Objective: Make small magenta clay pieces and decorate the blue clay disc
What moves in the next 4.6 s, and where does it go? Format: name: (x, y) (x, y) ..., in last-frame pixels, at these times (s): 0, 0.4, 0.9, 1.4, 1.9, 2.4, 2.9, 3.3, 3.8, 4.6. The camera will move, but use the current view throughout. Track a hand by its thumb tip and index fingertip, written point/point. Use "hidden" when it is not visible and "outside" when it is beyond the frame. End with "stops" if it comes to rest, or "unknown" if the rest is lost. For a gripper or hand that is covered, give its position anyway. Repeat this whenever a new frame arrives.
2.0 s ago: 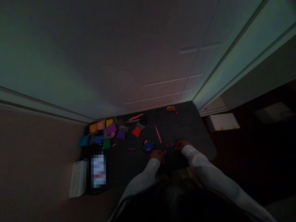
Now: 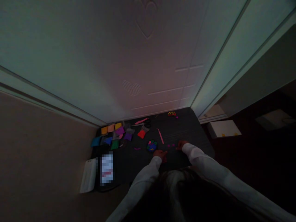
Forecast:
left hand: (167, 151)/(166, 156) (167, 151)/(166, 156) (167, 151)/(167, 156) (168, 151)/(166, 156) (167, 151)/(166, 156) (167, 151)/(166, 156) (166, 157)/(166, 159) (165, 160)/(165, 158) (165, 158)/(164, 151) (169, 155)/(170, 147)
right hand: (178, 149)/(179, 147) (178, 149)/(179, 147) (177, 149)/(179, 147) (177, 148)/(179, 147) (176, 147)/(179, 147) (178, 146)/(179, 147) (181, 148)/(182, 147) (182, 148)/(182, 146) (181, 149)/(181, 147) (173, 139)/(172, 138)

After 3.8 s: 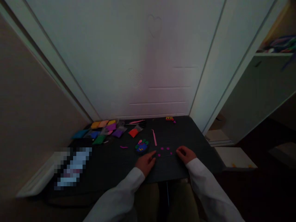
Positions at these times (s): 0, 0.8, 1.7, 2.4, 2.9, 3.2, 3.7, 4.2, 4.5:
left hand: (156, 159)/(157, 152) (162, 158)/(164, 148) (164, 158)/(163, 148) (163, 158)/(163, 147) (163, 158)/(162, 147) (162, 157)/(162, 147) (161, 155)/(162, 148) (159, 153)/(162, 149) (157, 155)/(161, 152)
right hand: (178, 151)/(178, 152) (169, 140)/(167, 140) (169, 139)/(168, 138) (171, 140)/(169, 139) (172, 151)/(168, 146) (171, 152)/(168, 148) (172, 153)/(168, 148) (174, 147)/(171, 144) (174, 146)/(172, 145)

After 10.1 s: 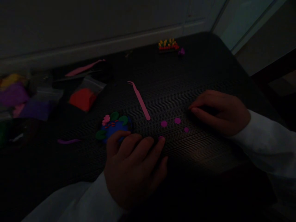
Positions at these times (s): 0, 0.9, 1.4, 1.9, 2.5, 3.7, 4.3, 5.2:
flat magenta clay piece: (161, 139) (162, 139) (161, 141) (161, 141) (160, 141) (162, 138) (169, 122) (169, 122)
left hand: (163, 158)/(167, 142) (158, 156)/(166, 144) (159, 156)/(164, 144) (156, 156)/(156, 154) (155, 155)/(155, 155) (156, 155)/(155, 152) (156, 156)/(156, 151) (156, 155)/(158, 150)
right hand: (197, 114)/(190, 110) (197, 114)/(191, 110) (196, 113)/(189, 110) (171, 135)/(169, 133) (166, 138)/(166, 134) (168, 136)/(167, 132) (175, 121)/(173, 118) (175, 120)/(172, 117)

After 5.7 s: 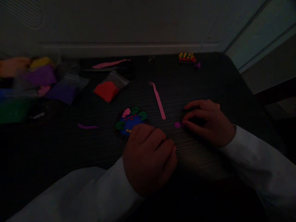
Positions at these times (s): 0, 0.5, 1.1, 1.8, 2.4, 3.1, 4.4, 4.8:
flat magenta clay piece: (183, 125) (182, 125) (174, 134) (174, 135) (175, 135) (174, 136) (175, 133) (185, 122)
left hand: (172, 151)/(174, 145) (172, 141)/(172, 130) (167, 139)/(170, 133) (168, 141)/(171, 134) (168, 142)/(172, 136) (168, 142)/(172, 136) (168, 142)/(173, 136) (170, 146)/(174, 142)
right hand: (187, 124)/(186, 121) (191, 124)/(186, 121) (184, 136)/(179, 126) (183, 138)/(178, 134) (182, 138)/(179, 135) (181, 140)/(178, 135) (185, 133)/(181, 131) (190, 121)/(188, 120)

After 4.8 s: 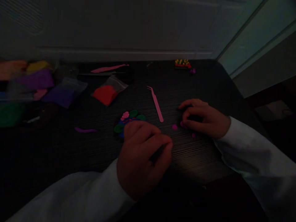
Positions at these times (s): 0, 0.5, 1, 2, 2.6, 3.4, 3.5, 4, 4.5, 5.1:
left hand: (168, 147)/(172, 143) (168, 148)/(173, 144) (169, 149)/(173, 145) (168, 150)/(173, 145) (178, 144)/(181, 129) (179, 143)/(182, 129) (180, 142)/(183, 129) (180, 143)/(184, 128) (182, 144)/(183, 129) (181, 144)/(182, 131)
right hand: (186, 123)/(185, 122) (182, 127)/(182, 125) (181, 127)/(182, 124) (180, 127)/(181, 123) (193, 126)/(185, 125) (192, 128)/(183, 126) (192, 128)/(183, 127) (194, 124)/(187, 120) (190, 129)/(186, 121) (189, 128)/(186, 120)

